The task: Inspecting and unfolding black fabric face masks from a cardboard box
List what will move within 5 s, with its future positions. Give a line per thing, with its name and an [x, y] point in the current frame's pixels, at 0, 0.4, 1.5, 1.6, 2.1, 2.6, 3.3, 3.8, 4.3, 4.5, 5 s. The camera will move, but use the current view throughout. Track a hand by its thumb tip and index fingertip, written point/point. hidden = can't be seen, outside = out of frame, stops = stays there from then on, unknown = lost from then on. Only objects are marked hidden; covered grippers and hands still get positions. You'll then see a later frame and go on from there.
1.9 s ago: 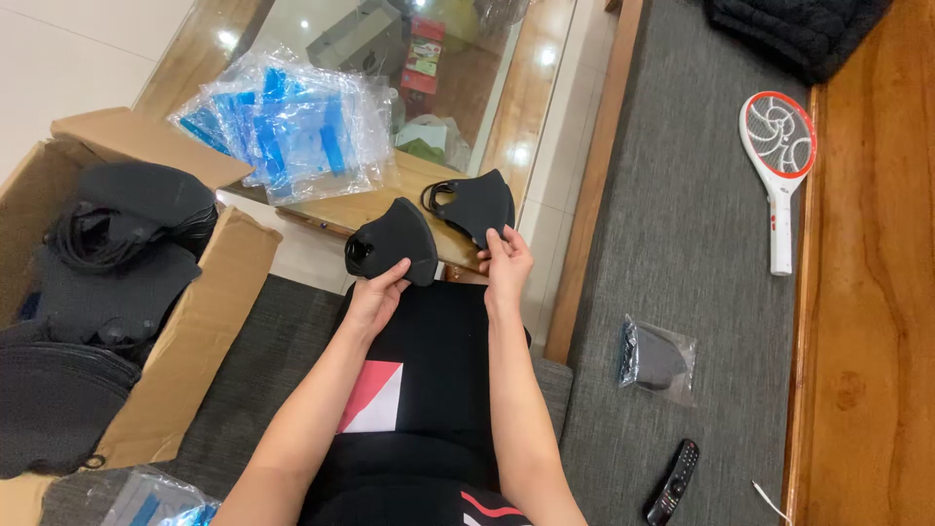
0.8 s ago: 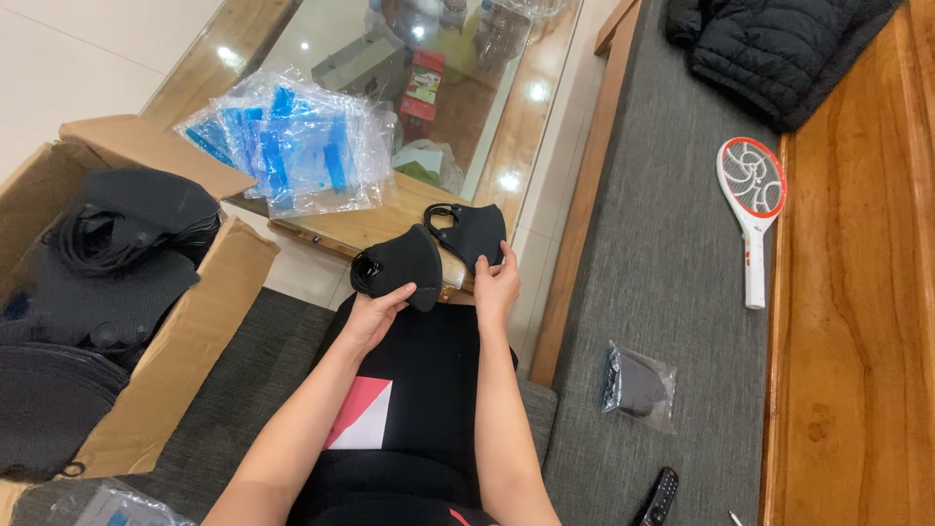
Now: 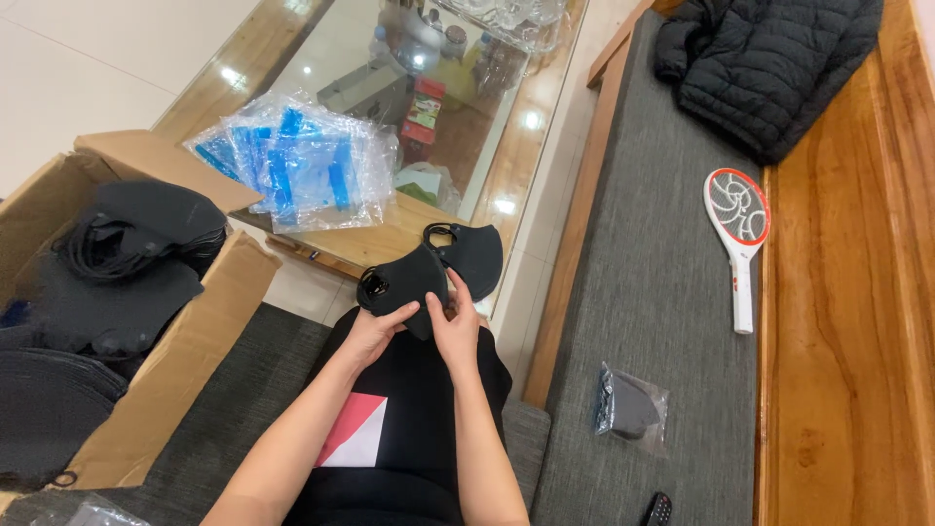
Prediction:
stack of black face masks: [405, 286] [407, 293] [398, 288] [398, 286] [390, 287] [390, 295] [378, 296] [405, 284] [422, 298] [417, 300] [397, 310]
black face mask: hidden hidden [404, 289] [402, 288] [395, 290] [471, 247] stops
left hand: [417, 306]/[400, 275] [419, 315]/[412, 284] [416, 308]/[405, 279] [414, 307]/[402, 279] [409, 309]/[389, 280] [403, 313]/[386, 283] [391, 313]/[370, 291] [418, 295]/[399, 277] [436, 308]/[415, 291] [428, 316]/[410, 298] [412, 323]/[395, 307]
right hand: [431, 294]/[451, 272] [436, 283]/[454, 255] [430, 296]/[432, 294] [428, 299]/[430, 297] [431, 296]/[435, 288] [483, 270]/[485, 267] [487, 273]/[501, 260] [489, 274]/[491, 269] [449, 298]/[466, 271] [440, 303]/[461, 267] [430, 285]/[434, 272]

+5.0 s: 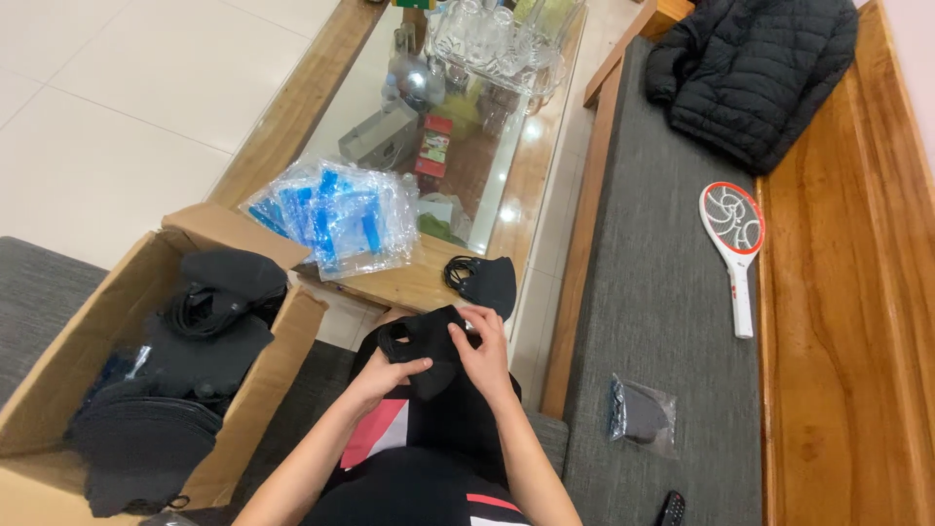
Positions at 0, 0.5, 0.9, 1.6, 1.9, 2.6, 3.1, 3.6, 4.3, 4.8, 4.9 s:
stack of black face masks: [424, 348] [426, 344] [420, 341] [414, 331] [416, 334] [419, 336] [427, 331] [444, 330] [446, 350] [441, 341] [433, 331]
black face mask: [428, 351] [433, 347] [430, 347] [490, 279] [488, 282] [484, 285] [488, 283] stops
black face mask: hidden hidden hidden hidden hidden hidden hidden hidden [454, 352] [449, 341] [441, 333]
left hand: [437, 359]/[421, 344] [449, 356]/[427, 341] [441, 365]/[422, 343] [434, 342]/[400, 332] [437, 346]/[404, 333] [443, 347]/[401, 339] [444, 344]/[416, 328] [459, 340]/[434, 326] [455, 365]/[444, 352] [457, 350]/[443, 339] [450, 343]/[433, 331]
right hand: [451, 326]/[454, 314] [463, 358]/[463, 348] [462, 358]/[459, 349] [495, 307]/[502, 301] [497, 308]/[506, 301] [495, 310]/[511, 302] [500, 309]/[514, 303] [463, 337]/[476, 309] [472, 325]/[476, 323] [468, 329]/[471, 320] [462, 336]/[464, 326]

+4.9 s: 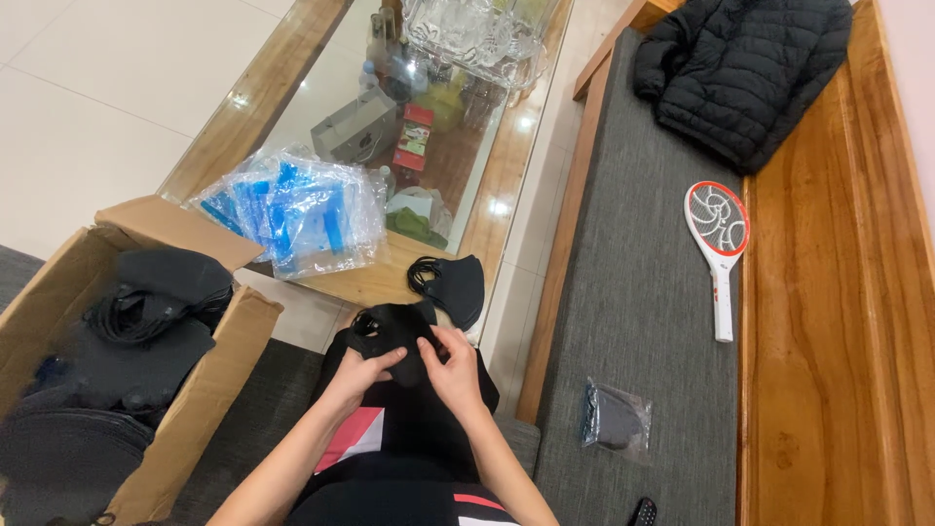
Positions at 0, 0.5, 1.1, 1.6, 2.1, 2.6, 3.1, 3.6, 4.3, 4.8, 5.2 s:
stack of black face masks: [392, 335] [385, 328] [364, 337] [370, 337] [379, 336] [388, 339] [403, 337] [406, 346] [398, 350] [383, 329] [380, 329]
black face mask: [397, 338] [390, 327] [455, 284] stops
black face mask: hidden hidden hidden hidden hidden hidden hidden hidden [403, 353] [375, 334] [382, 331]
left hand: [410, 347]/[394, 334] [406, 349]/[384, 332] [380, 353]/[358, 343] [390, 350]/[362, 336] [399, 347]/[364, 336] [406, 350]/[374, 334] [417, 348]/[389, 329] [419, 365]/[403, 343] [412, 365]/[399, 345] [403, 347]/[379, 331] [403, 352]/[382, 334]
right hand: [421, 341]/[424, 330] [419, 344]/[422, 338] [461, 307]/[464, 302] [468, 308]/[480, 298] [466, 306]/[482, 293] [472, 306]/[480, 296] [423, 343]/[439, 315] [426, 332]/[440, 302] [423, 334]/[430, 319] [407, 351]/[403, 339] [410, 348]/[409, 341]

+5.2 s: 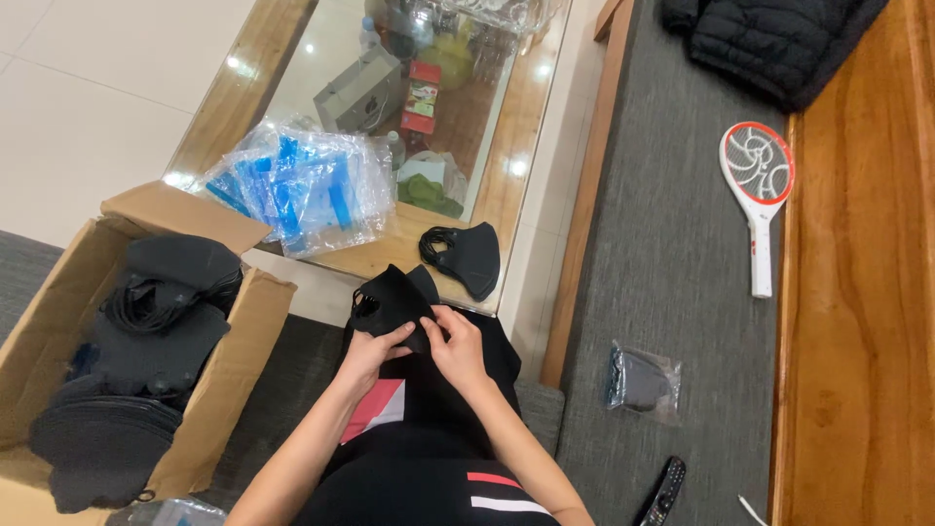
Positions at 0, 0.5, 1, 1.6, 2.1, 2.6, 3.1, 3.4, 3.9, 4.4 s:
stack of black face masks: [394, 301] [387, 316] [390, 315] [391, 313] [399, 310] [407, 309] [420, 327] [419, 331] [406, 319] [398, 302]
black face mask: [394, 304] [444, 255] [465, 256] stops
black face mask: hidden hidden hidden hidden hidden hidden hidden [422, 333] [411, 322] [403, 304]
left hand: [418, 323]/[397, 305] [405, 324]/[377, 314] [406, 324]/[384, 309] [408, 326]/[378, 312] [409, 327]/[398, 306] [415, 320]/[406, 304] [424, 343]/[418, 320] [424, 343]/[418, 324] [415, 332]/[406, 308] [420, 321]/[397, 301]
right hand: [424, 319]/[423, 312] [459, 279]/[464, 283] [478, 277]/[483, 272] [479, 278]/[489, 267] [484, 278]/[491, 266] [432, 307]/[439, 283] [438, 301]/[440, 281] [443, 301]/[442, 299] [438, 304]/[440, 291] [436, 312]/[435, 300]

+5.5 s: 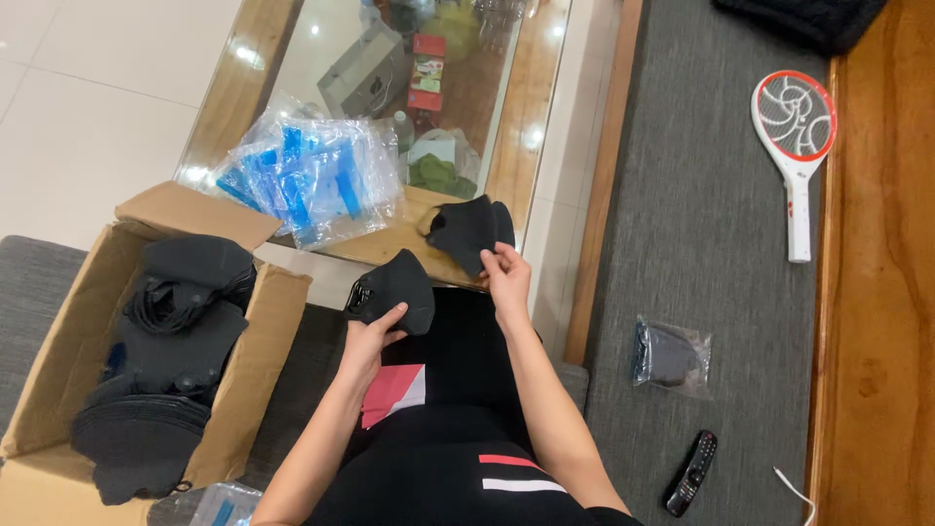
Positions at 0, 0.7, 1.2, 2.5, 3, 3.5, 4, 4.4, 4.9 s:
stack of black face masks: [394, 292] [397, 295] [404, 292] [426, 307] [421, 305] [402, 284] [400, 301] [393, 292] [393, 290]
black face mask: hidden hidden hidden hidden [425, 309] [399, 287] [413, 274] [480, 230] [479, 232]
left hand: [410, 302]/[390, 291] [411, 303]/[392, 291] [420, 302]/[395, 290] [441, 324]/[433, 309] [434, 319]/[424, 303] [425, 302]/[405, 286] [417, 303]/[397, 290] [407, 302]/[386, 293] [409, 302]/[391, 296]
right hand: [486, 253]/[487, 245] [502, 250]/[514, 239] [499, 249]/[515, 238] [450, 280]/[451, 268] [446, 285]/[447, 275] [434, 303]/[434, 293] [452, 275]/[452, 264] [497, 252]/[500, 246] [499, 254]/[516, 244]

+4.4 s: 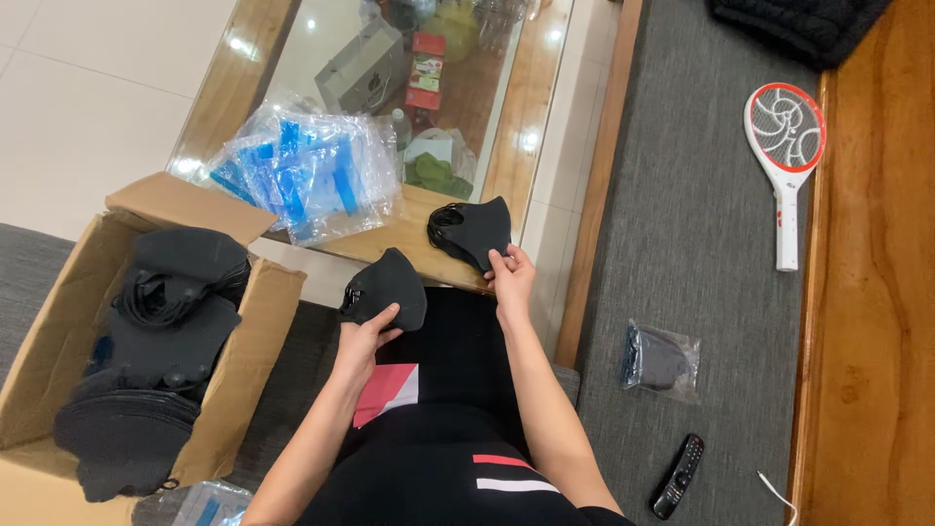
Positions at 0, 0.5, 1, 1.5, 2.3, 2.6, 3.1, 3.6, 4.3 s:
stack of black face masks: [387, 291] [388, 289] [401, 294] [419, 294] [425, 312] [422, 312] [400, 283] [400, 301] [392, 292]
black face mask: hidden hidden hidden hidden [430, 315] [427, 316] [401, 286] [407, 276] [478, 235]
left hand: [402, 302]/[380, 292] [404, 301]/[385, 294] [417, 302]/[388, 289] [424, 307]/[418, 291] [435, 329]/[428, 304] [432, 326]/[425, 305] [424, 302]/[404, 284] [418, 308]/[398, 295] [409, 307]/[394, 298]
right hand: [492, 253]/[496, 247] [494, 255]/[511, 246] [492, 254]/[512, 240] [456, 278]/[459, 261] [454, 279]/[450, 270] [448, 282]/[447, 279] [431, 304]/[431, 293] [444, 284]/[446, 276] [491, 258]/[512, 249]

